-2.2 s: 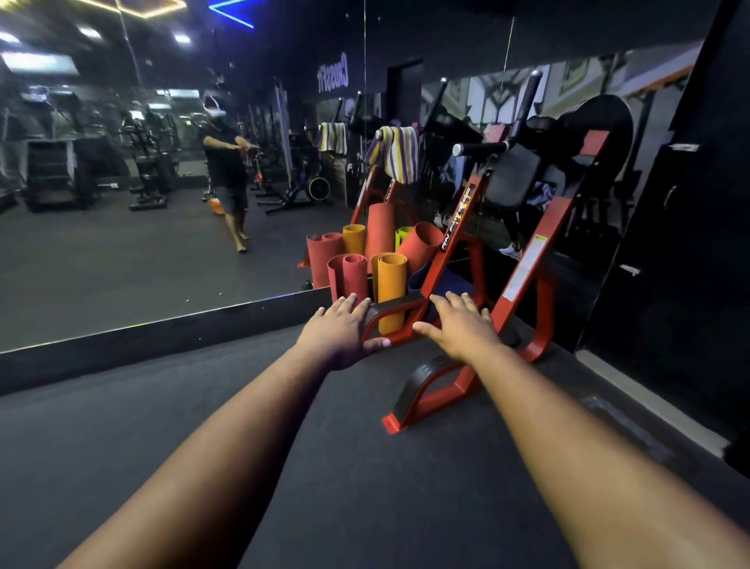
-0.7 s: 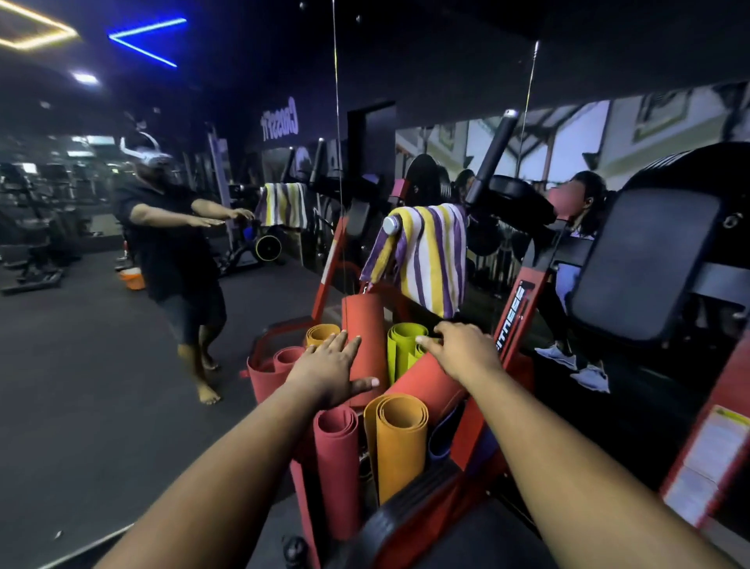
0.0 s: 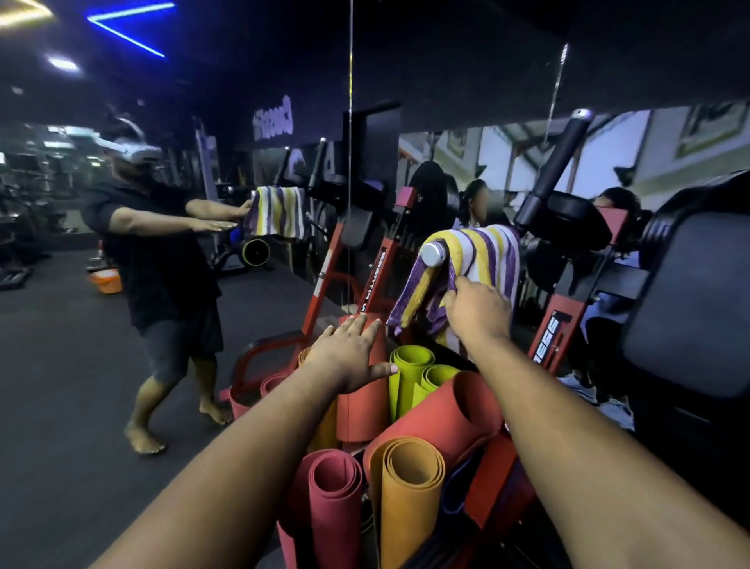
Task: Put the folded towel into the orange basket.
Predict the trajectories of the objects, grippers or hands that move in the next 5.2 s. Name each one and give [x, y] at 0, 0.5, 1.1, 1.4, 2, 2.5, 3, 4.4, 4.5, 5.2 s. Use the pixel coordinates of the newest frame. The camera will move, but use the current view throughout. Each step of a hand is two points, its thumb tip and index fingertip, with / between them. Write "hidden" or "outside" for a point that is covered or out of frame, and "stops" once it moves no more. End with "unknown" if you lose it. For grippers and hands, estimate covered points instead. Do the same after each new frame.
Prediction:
purple, yellow and white striped towel: [463, 267] [488, 335] hidden hidden hidden hidden hidden hidden hidden hidden
left hand: [398, 365]/[376, 313] [399, 441]/[404, 368] unknown
right hand: [455, 292]/[459, 296] [521, 478]/[545, 481] unknown

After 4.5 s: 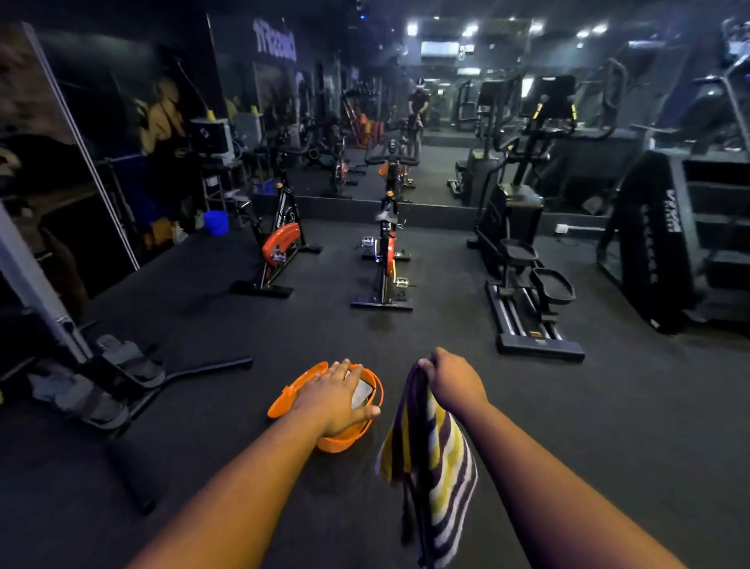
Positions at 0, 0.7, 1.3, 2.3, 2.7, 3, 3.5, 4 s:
purple, yellow and white striped towel: [430, 465] [388, 337] [396, 331] [403, 320] [406, 309] [402, 311] [404, 324] [404, 335]
left hand: [379, 402]/[360, 357] [370, 322]/[371, 325] [387, 293]/[379, 295] [389, 313]/[369, 303] [390, 287]/[373, 274] [384, 287]/[381, 289] [365, 342]/[358, 347] [380, 305]/[371, 304]
right hand: [420, 356]/[430, 368] [409, 295]/[419, 298] [389, 298]/[387, 300] [388, 268]/[381, 264] [388, 255]/[382, 255] [392, 271]/[389, 264] [398, 260]/[396, 257] [394, 303]/[385, 299]

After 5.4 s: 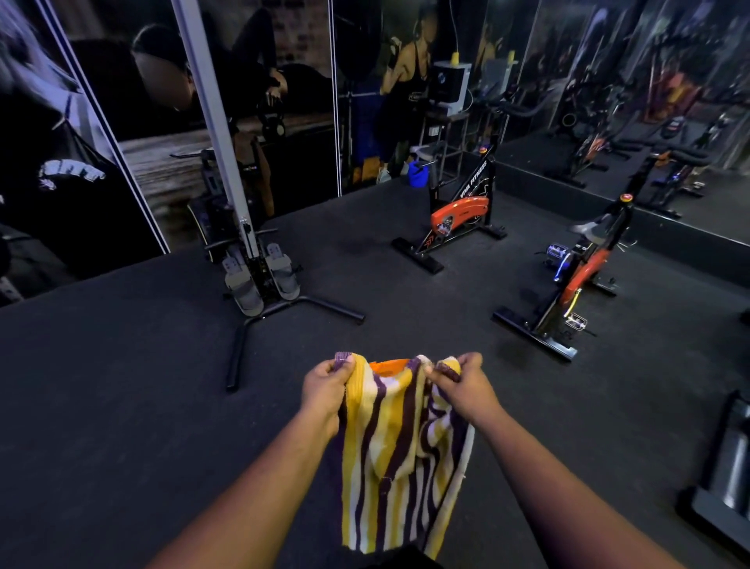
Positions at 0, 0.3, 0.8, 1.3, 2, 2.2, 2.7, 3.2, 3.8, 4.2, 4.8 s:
purple, yellow and white striped towel: [401, 452] [397, 459] [377, 476] [371, 475] [378, 471] [375, 471] [369, 417] [362, 379] [407, 372] [420, 351] [408, 402]
left hand: [351, 359]/[351, 361] [371, 361]/[370, 364] [388, 372]/[394, 364] [385, 366]/[392, 355] [398, 378]/[396, 356] [388, 369]/[392, 356] [360, 292]/[370, 295] [319, 270]/[326, 275] [383, 289]/[388, 288] [408, 326]/[402, 302] [383, 341]/[393, 337]
right hand: [430, 363]/[453, 367] [432, 356]/[440, 380] [399, 360]/[397, 371] [394, 364]/[392, 363] [399, 366]/[398, 351] [398, 362]/[392, 355] [406, 339]/[407, 350] [437, 373]/[450, 359] [429, 325]/[445, 296] [416, 311]/[417, 298] [438, 328]/[416, 347]

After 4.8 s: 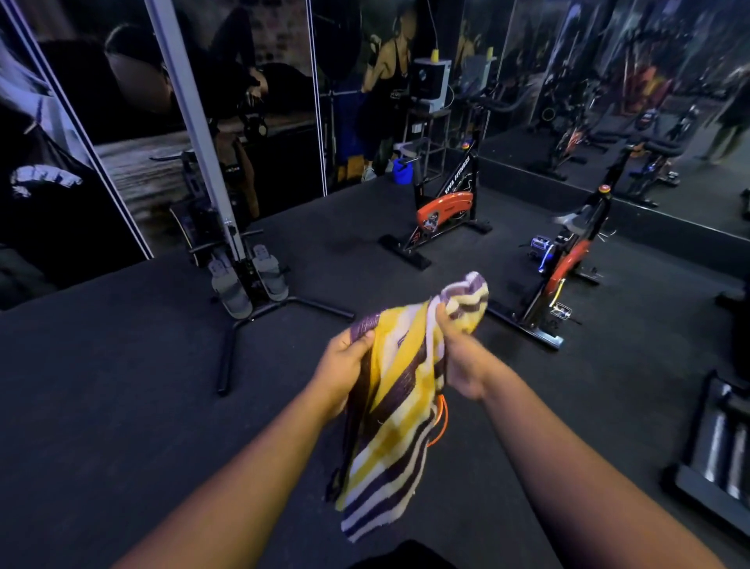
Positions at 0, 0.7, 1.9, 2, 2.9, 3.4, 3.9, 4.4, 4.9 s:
purple, yellow and white striped towel: [398, 393] [405, 367] [392, 393] [395, 383] [390, 383] [392, 364] [389, 375] [385, 399] [386, 375]
left hand: [371, 335]/[381, 330] [350, 314]/[358, 313] [346, 317]/[346, 330] [349, 312]/[347, 323] [349, 328]/[348, 298] [352, 304]/[339, 304] [338, 283]/[335, 292] [384, 310]/[383, 301] [388, 294]/[390, 283]
right hand: [424, 319]/[404, 339] [464, 318]/[475, 290] [454, 309]/[446, 328] [457, 302]/[454, 324] [456, 318]/[453, 302] [464, 293]/[468, 290] [453, 288]/[463, 291] [395, 317]/[392, 317] [411, 313]/[419, 289]

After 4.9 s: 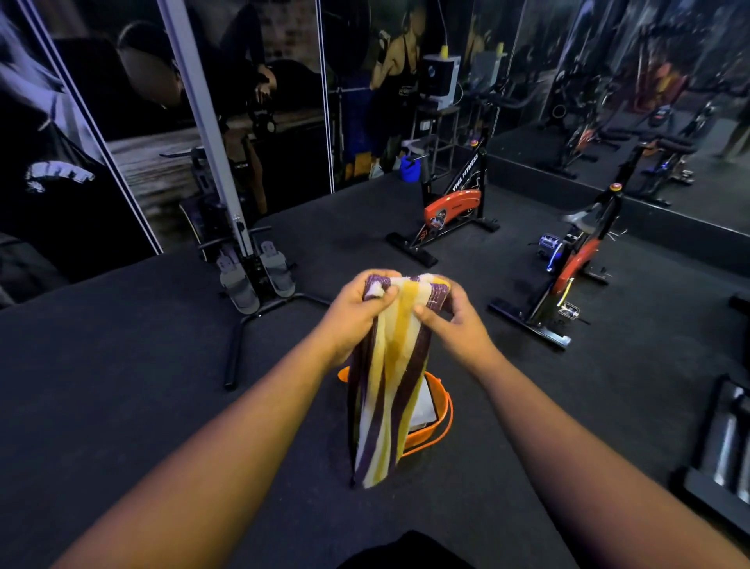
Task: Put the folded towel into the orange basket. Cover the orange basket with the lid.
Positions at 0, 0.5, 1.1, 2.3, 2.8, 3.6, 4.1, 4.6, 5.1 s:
purple, yellow and white striped towel: [393, 370] [401, 346] [408, 345] [437, 332] [417, 322] [401, 397] [400, 399] [399, 402] [399, 395]
orange slotted basket lid: [345, 374] [345, 374] [345, 374] [345, 374] [345, 374] [345, 374] [345, 374] [345, 374] [379, 370]
left hand: [396, 289]/[398, 278] [388, 301]/[386, 284] [410, 330]/[402, 322] [429, 308]/[418, 310] [406, 307]/[406, 314] [380, 399]/[370, 396] [402, 411]/[390, 394] [404, 413]/[390, 396] [355, 371]/[352, 382]
right hand: [418, 308]/[426, 285] [421, 268]/[420, 258] [438, 292]/[429, 308] [451, 325]/[478, 328] [442, 317]/[425, 333] [419, 389]/[428, 387] [400, 404]/[399, 389] [398, 409]/[398, 392] [379, 358]/[381, 361]

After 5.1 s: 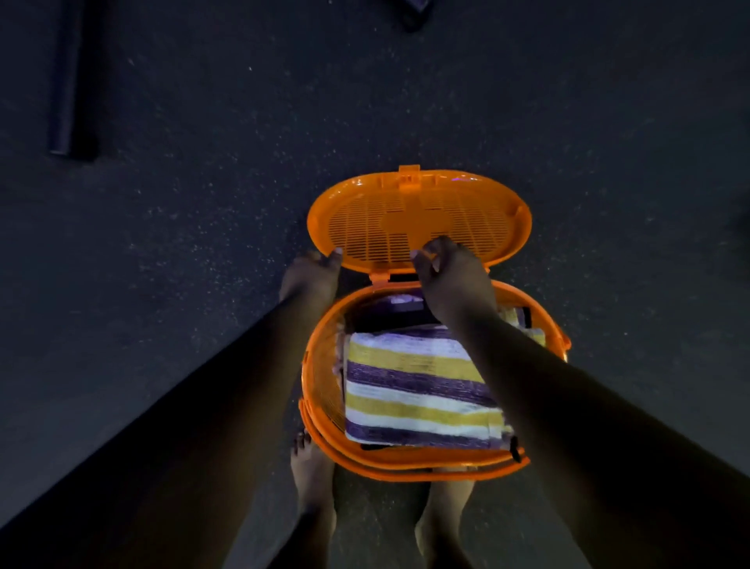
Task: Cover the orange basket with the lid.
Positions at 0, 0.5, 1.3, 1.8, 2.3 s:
orange slotted basket lid: [420, 219] [422, 168] [462, 387] [435, 379] [435, 369]
left hand: [339, 246]/[329, 266] [339, 237]/[333, 224] [398, 517]/[429, 417] [393, 477]/[418, 442] [399, 480]/[418, 432]
right hand: [416, 248]/[424, 249] [439, 193]/[434, 215] [509, 475]/[493, 495] unknown

